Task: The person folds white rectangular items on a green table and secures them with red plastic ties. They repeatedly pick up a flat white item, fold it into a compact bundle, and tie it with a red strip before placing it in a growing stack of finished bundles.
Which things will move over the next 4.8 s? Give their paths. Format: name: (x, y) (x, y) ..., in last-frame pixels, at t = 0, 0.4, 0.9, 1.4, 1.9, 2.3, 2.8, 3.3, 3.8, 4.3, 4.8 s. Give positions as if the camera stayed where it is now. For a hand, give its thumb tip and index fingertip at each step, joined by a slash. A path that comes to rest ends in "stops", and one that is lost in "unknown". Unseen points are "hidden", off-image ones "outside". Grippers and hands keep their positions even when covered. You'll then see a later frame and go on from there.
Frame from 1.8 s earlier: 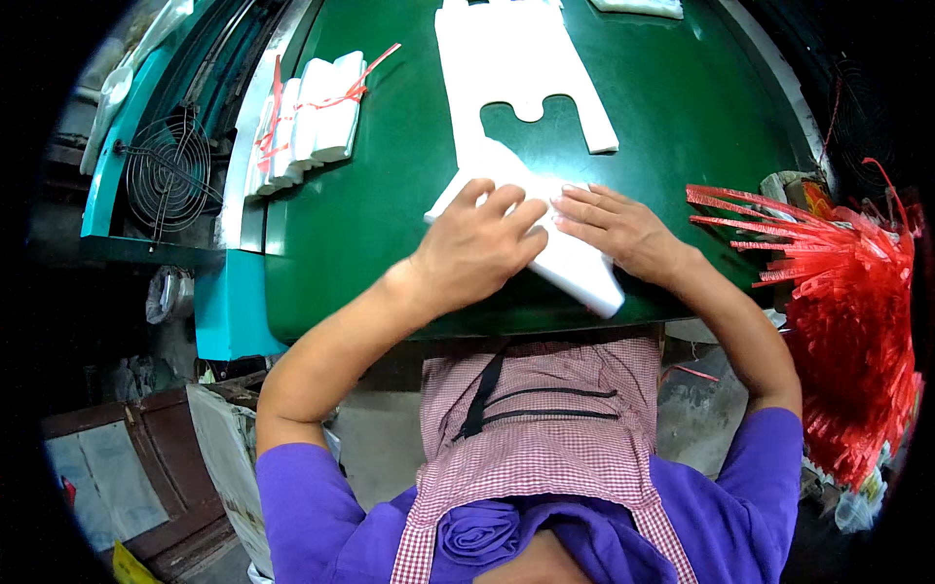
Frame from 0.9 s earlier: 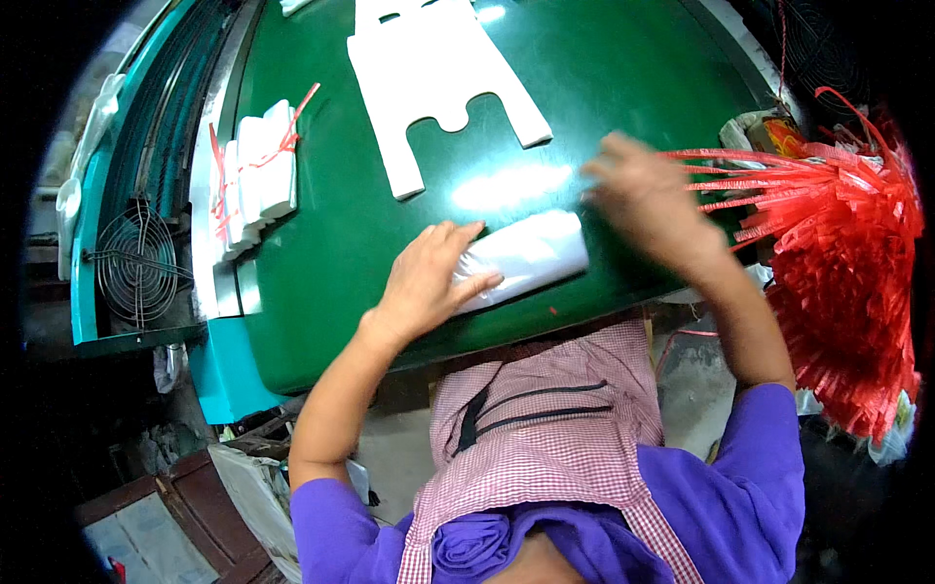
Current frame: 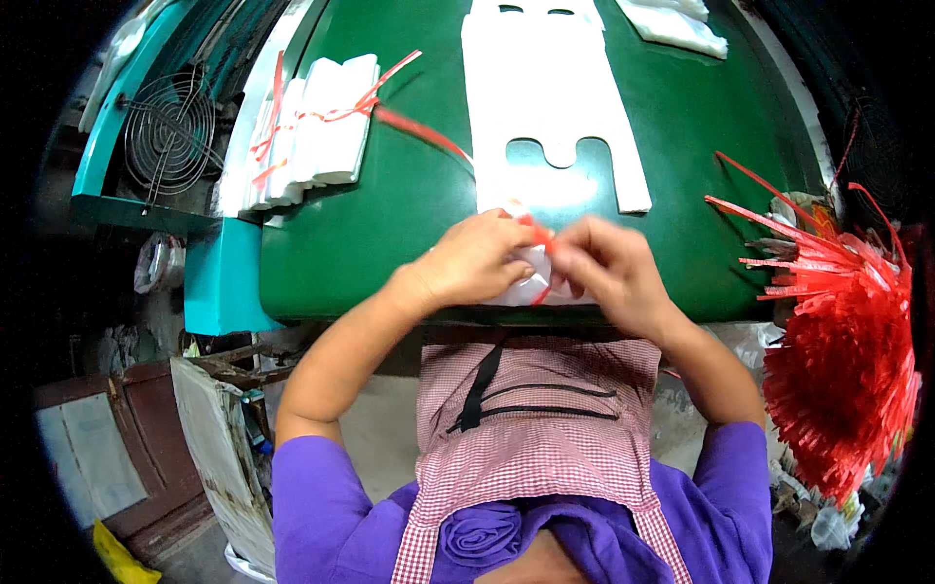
white plastic bag pack: (533, 274) (541, 260) (518, 267) (497, 284) (367, 120) (376, 124) stops
white plastic bag pack: (544, 88) (544, 88) (544, 88) (544, 88) (541, 81) (535, 187) (534, 187) (533, 185) (523, 176) (525, 262) (539, 254)
red plastic tie: (489, 182) (498, 212) (532, 244) (474, 242) (376, 113) (394, 118) stops
left hand: (528, 262)/(548, 227) (513, 216)/(516, 222) (528, 282)/(520, 275) (441, 172)/(432, 181) (381, 159)/(379, 135) (459, 345)/(490, 298) (511, 244)/(518, 231) (529, 284)/(544, 269) (514, 250)/(524, 221) (483, 296)/(505, 277) (511, 285)/(526, 258)
right hand: (557, 260)/(560, 263) (544, 285)/(530, 265) (550, 239)/(538, 244) (529, 310)/(496, 257) (519, 116)/(526, 105) (596, 314)/(586, 250) (602, 312)/(586, 291) (567, 241)/(563, 199) (563, 293)/(559, 240) (575, 290)/(552, 254) (591, 321)/(584, 253)

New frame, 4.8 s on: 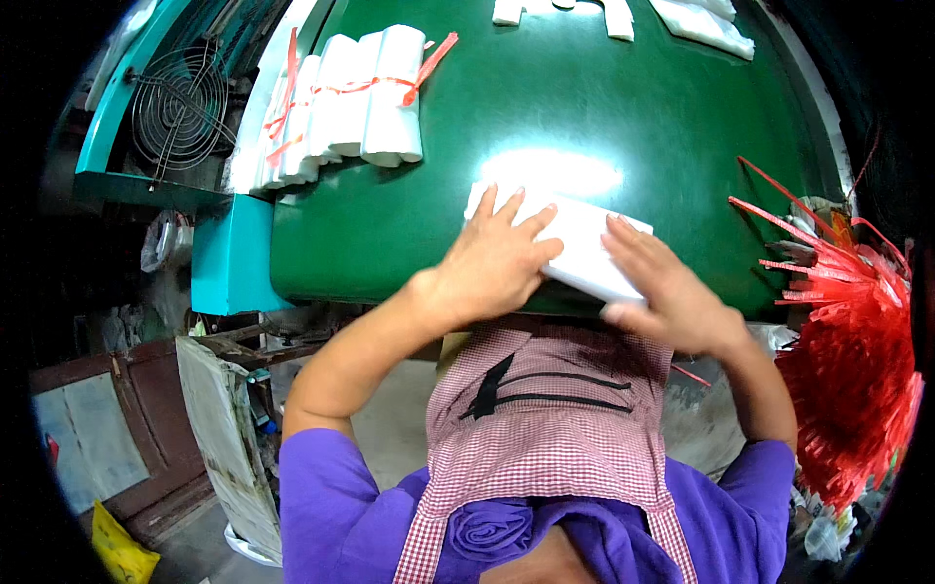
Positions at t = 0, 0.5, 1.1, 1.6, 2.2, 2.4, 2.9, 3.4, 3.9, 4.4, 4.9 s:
white plastic bag pack: (562, 241) (575, 233) (538, 324) (553, 289) (554, 273) (531, 279) (539, 267) (523, 256) (521, 277) (436, 89) (454, 97)
white plastic bag pack: (564, 3) (564, 3) (564, 3) (564, 3) (564, 3) (564, 3) (564, 3) (564, 3) (564, 3) outside (581, 174)
red plastic tie: hidden hidden (594, 194) (547, 230) (504, 211) (509, 238) (462, 204) (498, 321) (493, 237) (436, 93) (435, 86)
left hand: (534, 271)/(551, 244) (557, 235)/(565, 201) (510, 321)/(527, 300) (536, 257)/(571, 223) (513, 237)/(506, 232) (508, 252)/(507, 250) (480, 225)/(477, 231) (525, 311)/(525, 303) (484, 176)/(473, 165) (428, 150)/(438, 122) (505, 313)/(530, 265)
right hand: (614, 313)/(610, 243) (645, 199)/(646, 180) (525, 338)/(513, 324) (586, 264)/(567, 286) (513, 316)/(521, 304) (539, 233)/(517, 227) (524, 283)/(514, 277) (526, 266)/(515, 255) (554, 275)/(519, 214) (571, 17)/(583, 12) (618, 290)/(622, 231)

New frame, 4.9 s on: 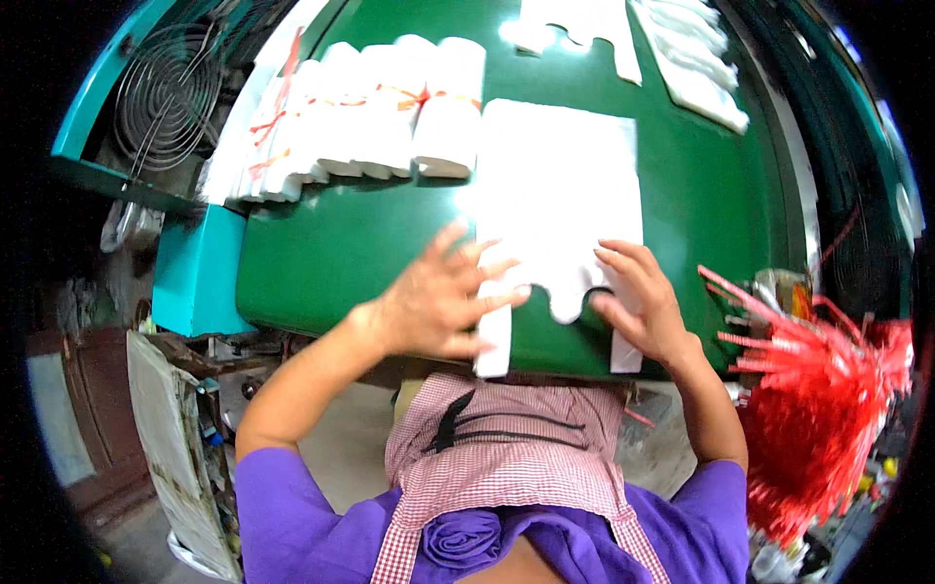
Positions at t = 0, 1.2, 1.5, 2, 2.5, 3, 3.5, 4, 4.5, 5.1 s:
white plastic bag pack: (558, 201) (549, 245) (549, 231) (545, 257) (555, 290) (547, 321) (530, 340) (470, 281) (539, 319) (517, 317)
red plastic tie: hidden hidden hidden hidden hidden hidden (722, 261) (536, 353) (534, 272) (560, 281)
left hand: (479, 333)/(507, 285) (530, 338)/(543, 327) (531, 279)/(540, 248) (504, 305)/(525, 287) (542, 291)/(555, 281) (494, 312)/(497, 292) (526, 339)/(529, 309) (459, 275)/(469, 251) (505, 295)/(512, 287) (535, 321)/(531, 317)
right hand: (589, 312)/(595, 256) (567, 287)/(572, 249) (545, 324)/(560, 267) (631, 282)/(606, 252) (596, 327)/(567, 306) (585, 342)/(593, 322) (729, 264)/(726, 263) (528, 386)/(533, 376) (522, 332)/(509, 316) (563, 289)/(542, 280)

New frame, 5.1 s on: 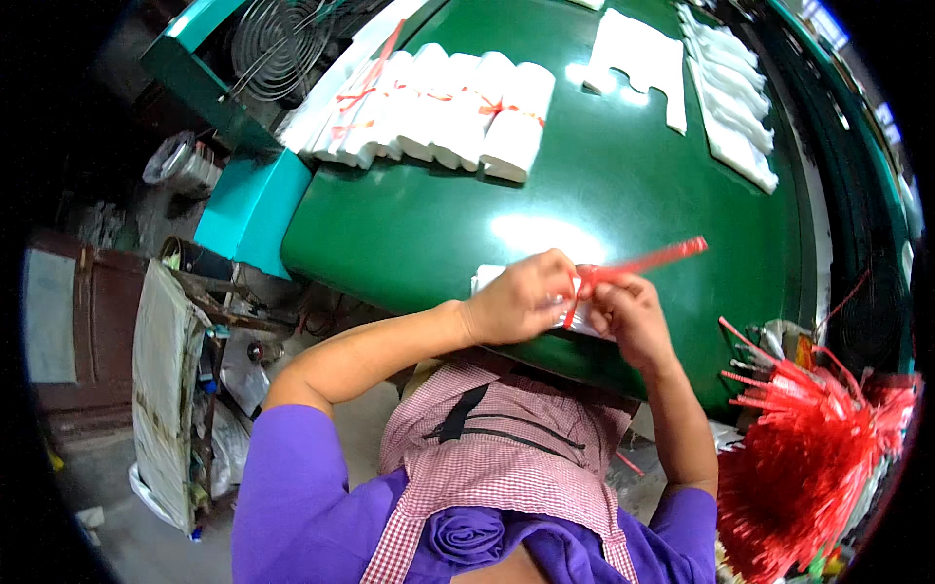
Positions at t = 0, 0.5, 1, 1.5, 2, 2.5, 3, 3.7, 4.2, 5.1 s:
white plastic bag pack: (519, 121) (519, 121) (511, 107) (492, 88) (490, 93) stops
white plastic bag pack: (552, 299) (543, 298) (625, 168) (510, 119) (504, 103) (518, 104) stops
white plastic bag pack: (638, 55) (638, 55) (638, 55) (638, 55) (629, 93) (609, 207) (599, 241) (596, 243) (593, 227) (564, 302)
red plastic tie: (596, 274) (546, 240) (620, 173) (519, 89) (518, 99) (532, 93) stops
left hand: (567, 309)/(564, 304) (542, 194)/(531, 176) (495, 152)/(499, 120) (515, 157)/(525, 129) (506, 159)/(508, 137) (498, 340)/(541, 296) (477, 323)/(502, 316) (552, 321)/(579, 306) (568, 286)/(586, 265) (531, 303)/(550, 293)
right hand: (596, 286)/(578, 275) (565, 327)/(551, 269) (625, 178)/(637, 145) (510, 120)/(504, 101) (616, 139)/(625, 142) (605, 194)/(626, 168) (628, 381)/(619, 348) (595, 295)/(604, 261) (589, 317)/(602, 274) (619, 341)/(585, 310)

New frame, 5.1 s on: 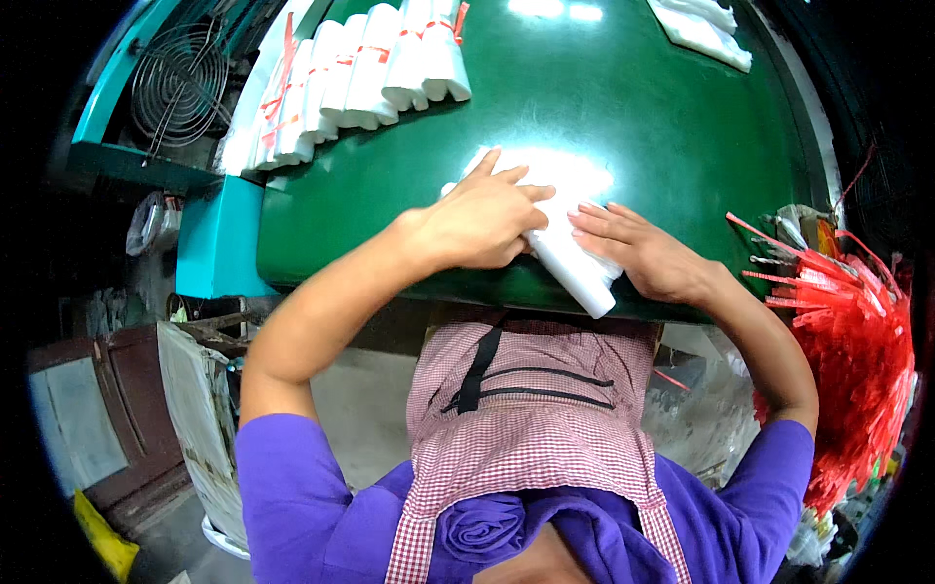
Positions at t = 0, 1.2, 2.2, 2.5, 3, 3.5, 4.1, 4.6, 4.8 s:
white plastic bag pack: (548, 234) (494, 302) (572, 229) (532, 236) (490, 240) (484, 39) (446, 46) (467, 39) (472, 38)
red plastic tie: hidden (661, 180) (510, 180) (512, 184) (484, 205) (480, 25) (452, 36) (484, 34) (489, 33)
row of tied white bag bundles: (307, 91) (307, 91) (307, 91) (307, 91) (307, 91) (345, 84) (357, 78) (372, 72) (369, 71)
left hand: (515, 244)/(534, 228) (416, 272)/(452, 248) (518, 207)/(523, 198) (536, 214)/(529, 214) (463, 141)/(442, 139) (377, 78)/(363, 55) (292, 134)/(279, 123) (293, 146)/(271, 138) (290, 150)/(255, 128)
right hand: (623, 261)/(577, 237) (499, 326)/(499, 307) (540, 265)/(549, 248) (569, 205)/(548, 207) (543, 268)/(526, 230) (483, 40)/(504, 16) (441, 77)/(476, 37) (450, 94)/(488, 45) (452, 97)/(491, 46)

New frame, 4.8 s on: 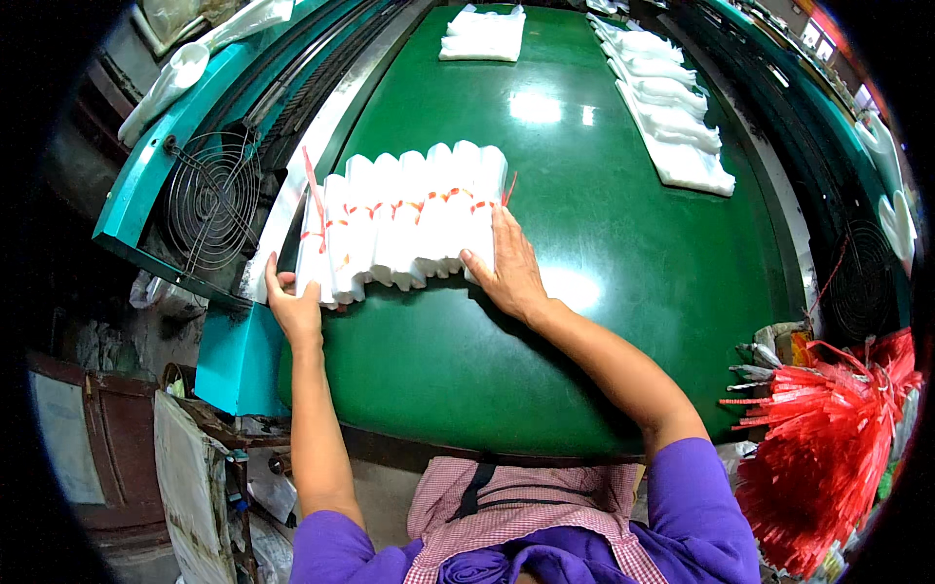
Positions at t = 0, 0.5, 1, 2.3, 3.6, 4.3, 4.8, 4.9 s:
white plastic bag pack: (486, 209) (459, 185) (479, 175) stops
white plastic bag pack: hidden hidden hidden hidden (595, 161) (573, 343) (572, 338) (574, 334)
red plastic tie: (501, 203) (478, 181) (488, 172) stops
row of tied white bag bundles: (389, 219) (384, 185) (404, 162) (398, 167) stops
pile of flat white plastic bags: (663, 105) (663, 105) (666, 109) (663, 180) (611, 199) stops
left hand: (310, 283)/(278, 253) (311, 208)/(299, 203) (436, 237)/(442, 206) (450, 229)/(454, 198) (523, 225)/(524, 209) (469, 458)/(510, 423) (504, 420)/(520, 410) (552, 385)/(556, 372)
right hand: (464, 258)/(500, 206) (409, 239)/(455, 192) (629, 123)/(655, 82) (672, 179)/(675, 174) (596, 213)/(590, 202) (604, 426)/(610, 385) (621, 454)/(611, 441) (616, 437)/(608, 424)

